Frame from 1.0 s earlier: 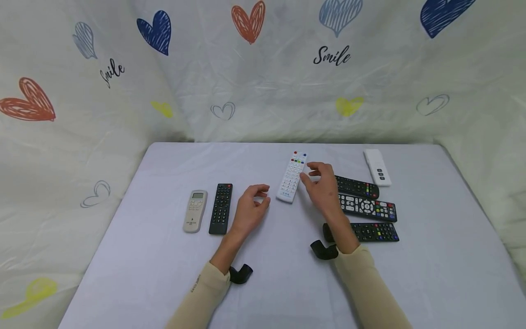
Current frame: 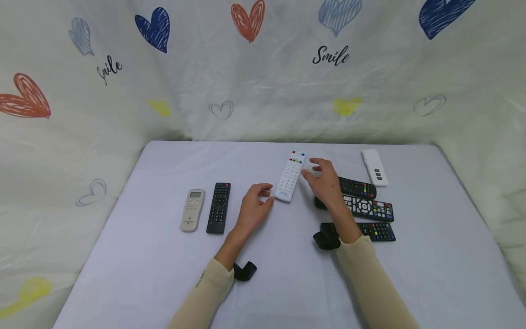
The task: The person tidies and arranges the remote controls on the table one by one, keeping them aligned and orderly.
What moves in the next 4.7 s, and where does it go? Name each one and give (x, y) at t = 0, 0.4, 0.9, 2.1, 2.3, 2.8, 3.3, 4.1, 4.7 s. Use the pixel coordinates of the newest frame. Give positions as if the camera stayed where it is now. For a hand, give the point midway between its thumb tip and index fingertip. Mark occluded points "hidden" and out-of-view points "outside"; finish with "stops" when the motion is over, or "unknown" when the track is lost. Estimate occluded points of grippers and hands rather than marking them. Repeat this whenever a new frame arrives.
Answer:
left hand: (279, 192) (281, 192) (284, 191) (288, 192) (288, 192) stops

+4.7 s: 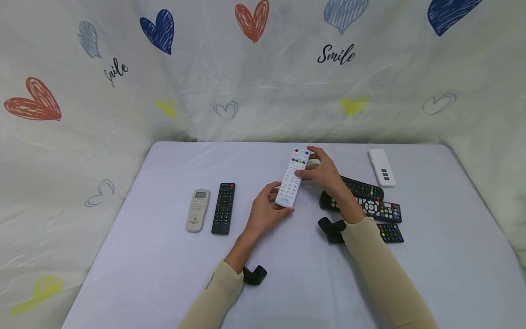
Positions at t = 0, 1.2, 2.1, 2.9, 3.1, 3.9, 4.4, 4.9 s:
white remote with colored buttons: (293, 177) (288, 183) (280, 187) (275, 191) (273, 191) (265, 195) (262, 199) (258, 201)
left hand: (294, 197) (290, 201) (284, 206) (279, 210) (278, 211) (271, 217) (267, 219) (264, 221)
right hand: (310, 159) (304, 163) (297, 167) (291, 170) (289, 170) (280, 174) (275, 177) (272, 180)

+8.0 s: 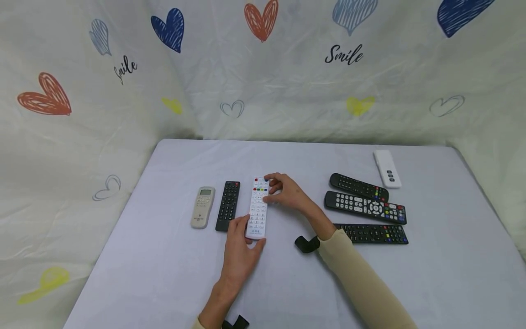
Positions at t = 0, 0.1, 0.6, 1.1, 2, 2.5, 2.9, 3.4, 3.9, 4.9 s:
left hand: (264, 229) (263, 229) (263, 230) (267, 227) (282, 225) (288, 227) (293, 228) (299, 228) (305, 229) (313, 229)
right hand: (271, 189) (271, 189) (273, 189) (279, 185) (301, 178) (312, 177) (321, 179) (331, 181) (345, 187) (362, 196)

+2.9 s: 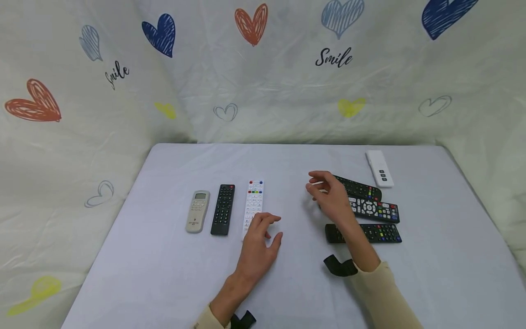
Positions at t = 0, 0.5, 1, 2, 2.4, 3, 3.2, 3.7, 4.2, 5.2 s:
left hand: (288, 229) (294, 229) (299, 230) (308, 229) (312, 229) (319, 226) (320, 226) (324, 223) (327, 224) (336, 231)
right hand: (314, 180) (325, 182) (338, 187) (355, 195) (364, 200) (375, 205) (378, 209) (392, 214) (401, 221) (407, 226)

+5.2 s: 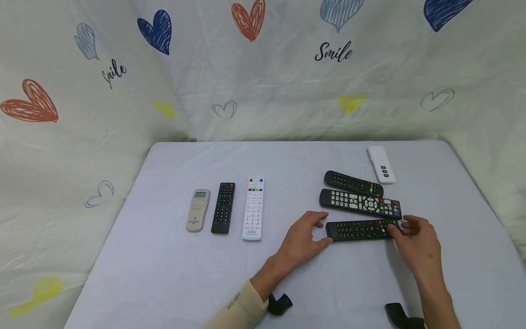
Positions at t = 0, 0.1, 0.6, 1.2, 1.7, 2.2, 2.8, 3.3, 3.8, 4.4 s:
left hand: (337, 228) (338, 229) (341, 233) (340, 234) (340, 235) (340, 234) (340, 235) (341, 235) (345, 236) (346, 236)
right hand: (409, 223) (409, 223) (408, 223) (409, 224) (408, 219) (401, 216) (394, 214) (392, 209) (393, 206) (388, 204)

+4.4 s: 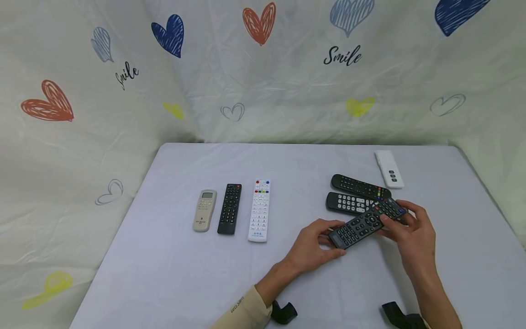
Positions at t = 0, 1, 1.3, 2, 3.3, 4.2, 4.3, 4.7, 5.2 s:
long black remote with dark buttons: (367, 224) (362, 223) (360, 222) (356, 220) (341, 216) (335, 215) (334, 215) (332, 215) (330, 214)
left hand: (353, 240) (350, 240) (349, 241) (346, 240) (337, 237) (333, 236) stops
right hand: (396, 208) (388, 205) (386, 203) (381, 199) (365, 194) (356, 192) (355, 192) (353, 191) (350, 191)

